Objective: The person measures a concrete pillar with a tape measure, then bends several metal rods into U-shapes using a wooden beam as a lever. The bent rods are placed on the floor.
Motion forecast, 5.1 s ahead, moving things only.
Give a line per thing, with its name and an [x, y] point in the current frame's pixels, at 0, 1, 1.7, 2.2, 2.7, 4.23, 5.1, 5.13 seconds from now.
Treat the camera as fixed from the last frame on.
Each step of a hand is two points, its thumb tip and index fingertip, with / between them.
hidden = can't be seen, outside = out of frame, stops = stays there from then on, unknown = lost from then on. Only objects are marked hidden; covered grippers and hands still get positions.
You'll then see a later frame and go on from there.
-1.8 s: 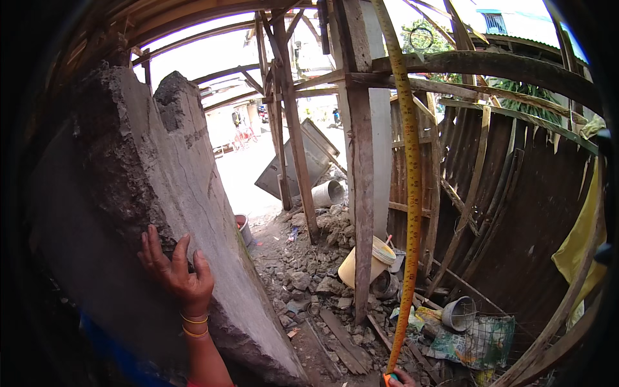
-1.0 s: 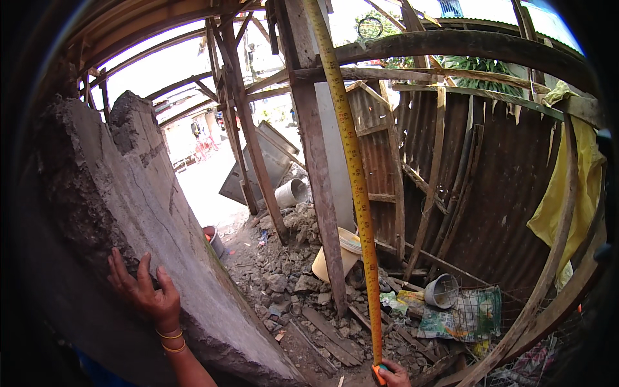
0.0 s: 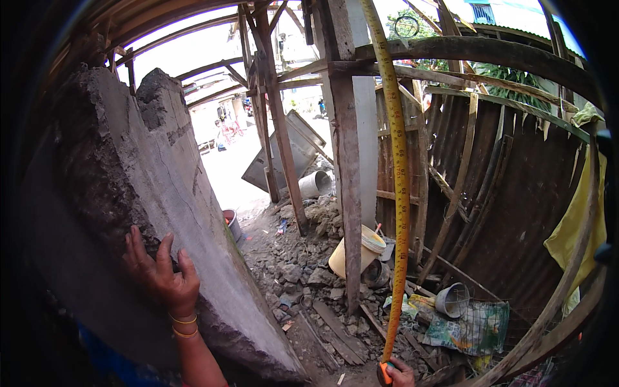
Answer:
tape measure with yellow blade: [386, 372] [433, 108] [439, 82] [427, 188] [406, 284] [379, 363] outside outside
left hand: [175, 250]/[166, 235] [188, 259]/[176, 243] [189, 257]/[178, 243] [187, 260]/[175, 245] [187, 262]/[176, 246] [248, 281]/[234, 257] [368, 214]/[410, 231] [374, 229]/[411, 249]
right hand: [387, 367]/[387, 359] [430, 74]/[420, 82] [432, 47]/[423, 56] [429, 148]/[413, 150] [412, 262]/[402, 252] [379, 355]/[375, 347] outside outside

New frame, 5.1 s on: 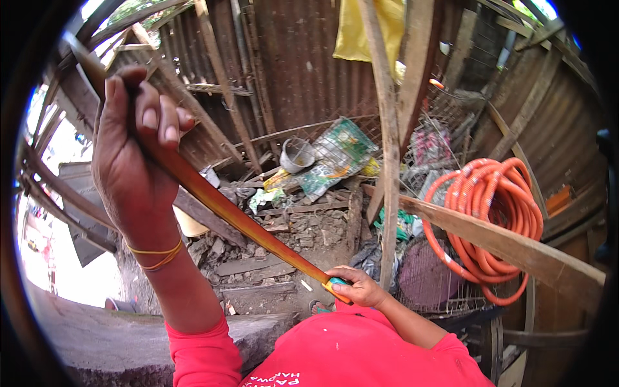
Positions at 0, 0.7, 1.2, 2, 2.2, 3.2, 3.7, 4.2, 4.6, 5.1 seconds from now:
tape measure with yellow blade: [339, 288] [414, 350] [416, 384] outside outside outside outside outside outside outside
left hand: [112, 91]/[152, 63] [395, 280]/[399, 268] [466, 314]/[471, 307] outside outside outside outside outside outside outside
right hand: [335, 287]/[327, 277] [393, 342]/[397, 327] [402, 371]/[408, 360] outside outside outside outside outside outside outside

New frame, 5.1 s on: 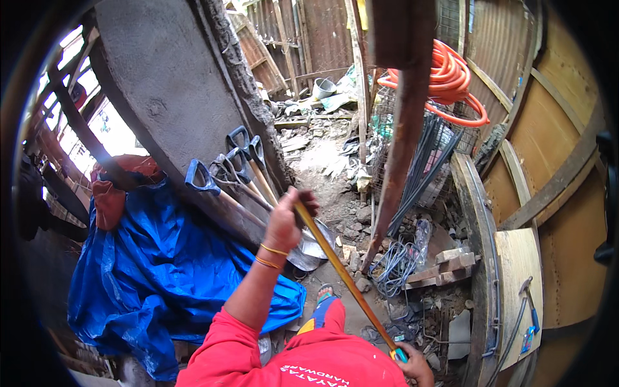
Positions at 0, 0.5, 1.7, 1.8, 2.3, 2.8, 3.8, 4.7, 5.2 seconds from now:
tape measure with yellow blade: [400, 356] [324, 238] [294, 176] [306, 189] [320, 194] [368, 320] [469, 334] [525, 265] [525, 265]
steel rebar rod with hooked end: [488, 256] [488, 256] [488, 256] [488, 256] [488, 256] [488, 256] [488, 256] [490, 272] [499, 282]
dark metal pipe: [513, 337] [513, 337] [513, 337] [513, 337] [513, 337] [513, 337] [513, 337] [506, 348] [503, 352]
left hand: [292, 191]/[312, 195] [285, 212]/[295, 216] [220, 147]/[229, 108] [236, 170]/[249, 146] [294, 211]/[301, 207] [309, 207]/[314, 211] [441, 312]/[438, 317] [487, 252]/[492, 250] [498, 242]/[504, 240]
right hand: [392, 357]/[398, 343] [359, 278]/[361, 274] [351, 239]/[354, 234] [350, 237]/[353, 233] [349, 241]/[353, 235] [359, 323]/[366, 313] [464, 333]/[477, 326] [501, 376]/[503, 378] [481, 386]/outside

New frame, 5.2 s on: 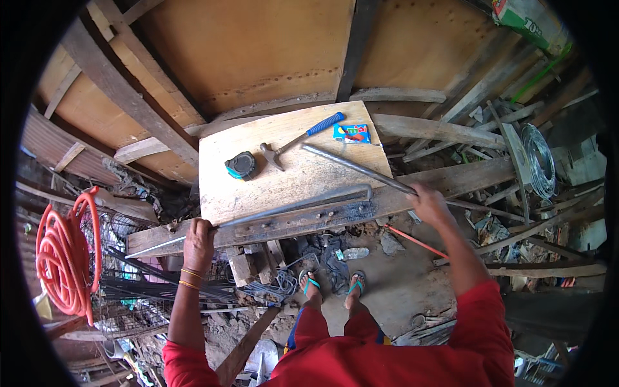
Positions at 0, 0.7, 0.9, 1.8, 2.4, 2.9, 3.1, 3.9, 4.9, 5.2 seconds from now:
steel rebar rod with hooked end: [266, 212] [189, 240] [169, 248] [169, 242] [241, 243] [321, 200] [321, 204] [325, 208] [325, 210] [322, 206]
dark metal pipe: [363, 169] [386, 281] [401, 267] [341, 253] [324, 245] [405, 181] [411, 183] [413, 191] stops
left hand: [213, 230]/[208, 223] [76, 211]/[82, 191] [78, 225]/[82, 209] [213, 263]/[218, 251] [220, 255]/[221, 243] [254, 229]/[250, 228] [257, 230]/[252, 231] [254, 227]/[251, 234] [254, 229]/[258, 244] [248, 226]/[254, 242]
right hand: [409, 199]/[413, 191] [433, 295]/[443, 292] [444, 288]/[454, 286] [405, 273]/[415, 269] [396, 261]/[411, 260] [454, 178]/[462, 166] [456, 181]/[464, 170] [452, 190]/[458, 180] [463, 191]/[466, 182] [460, 187]/[466, 181]

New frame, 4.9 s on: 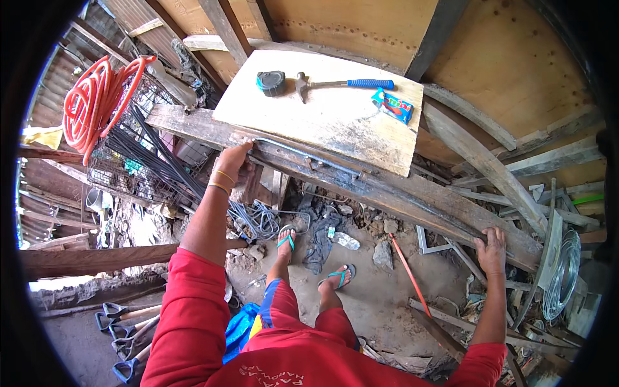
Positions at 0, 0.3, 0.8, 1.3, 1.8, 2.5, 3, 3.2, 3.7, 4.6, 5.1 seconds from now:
steel rebar rod with hooked end: [329, 164] [329, 160] [332, 155] [333, 143] [338, 153] [333, 154] [337, 149] [328, 156] [330, 157] stops
dark metal pipe: [428, 208] [424, 203] [425, 201] [420, 222] [398, 245] [392, 247] [387, 254] [330, 260] [316, 267] [342, 267] [333, 267]
left hand: [251, 141]/[247, 156] [249, 137]/[245, 153] [249, 136]/[246, 150] [256, 129]/[250, 145] [257, 130]/[254, 151] [392, 294]/[395, 298] [398, 304]/[387, 315] [317, 303]/[307, 304] [298, 287]/[304, 285] [256, 146]/[249, 145] [258, 146]/[257, 153]
right hand: [477, 240]/[486, 234] [477, 234]/[487, 232] [486, 221]/[486, 226] [457, 283]/[454, 293] [411, 317]/[416, 324] [401, 319]/[408, 324] [375, 334]/[380, 330] [289, 321]/[292, 319] [275, 323]/[273, 328] [304, 334]/[305, 334] [288, 332]/[285, 342]

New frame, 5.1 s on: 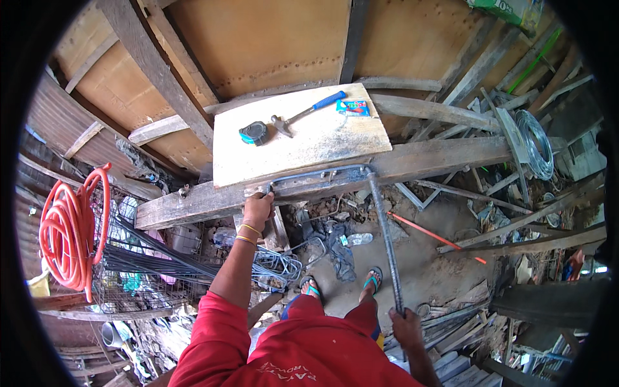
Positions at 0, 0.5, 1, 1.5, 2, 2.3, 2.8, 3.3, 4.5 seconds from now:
steel rebar rod with hooked end: [334, 170] [332, 160] [322, 171] [307, 174] [324, 182] [323, 183] [321, 184] [321, 184] [328, 185]
dark metal pipe: [387, 242] [403, 236] [423, 221] [422, 146] [418, 153] [419, 158] [408, 165] [408, 165] [413, 213]
left hand: [270, 193]/[271, 200] [272, 193]/[274, 201] [268, 210]/[278, 217] [317, 253]/[327, 260] [334, 243]/[344, 247] [329, 244]/[339, 251] [327, 245]/[334, 252] [325, 245]/[332, 253] [330, 231]/[337, 243]
right hand: [391, 311]/[393, 321] [401, 314]/[404, 324] [451, 305]/[462, 309] [476, 144]/[477, 135] [467, 152]/[464, 141] [464, 157]/[467, 149] [454, 164]/[462, 158] [454, 166]/[462, 160] [439, 256]/[450, 264]

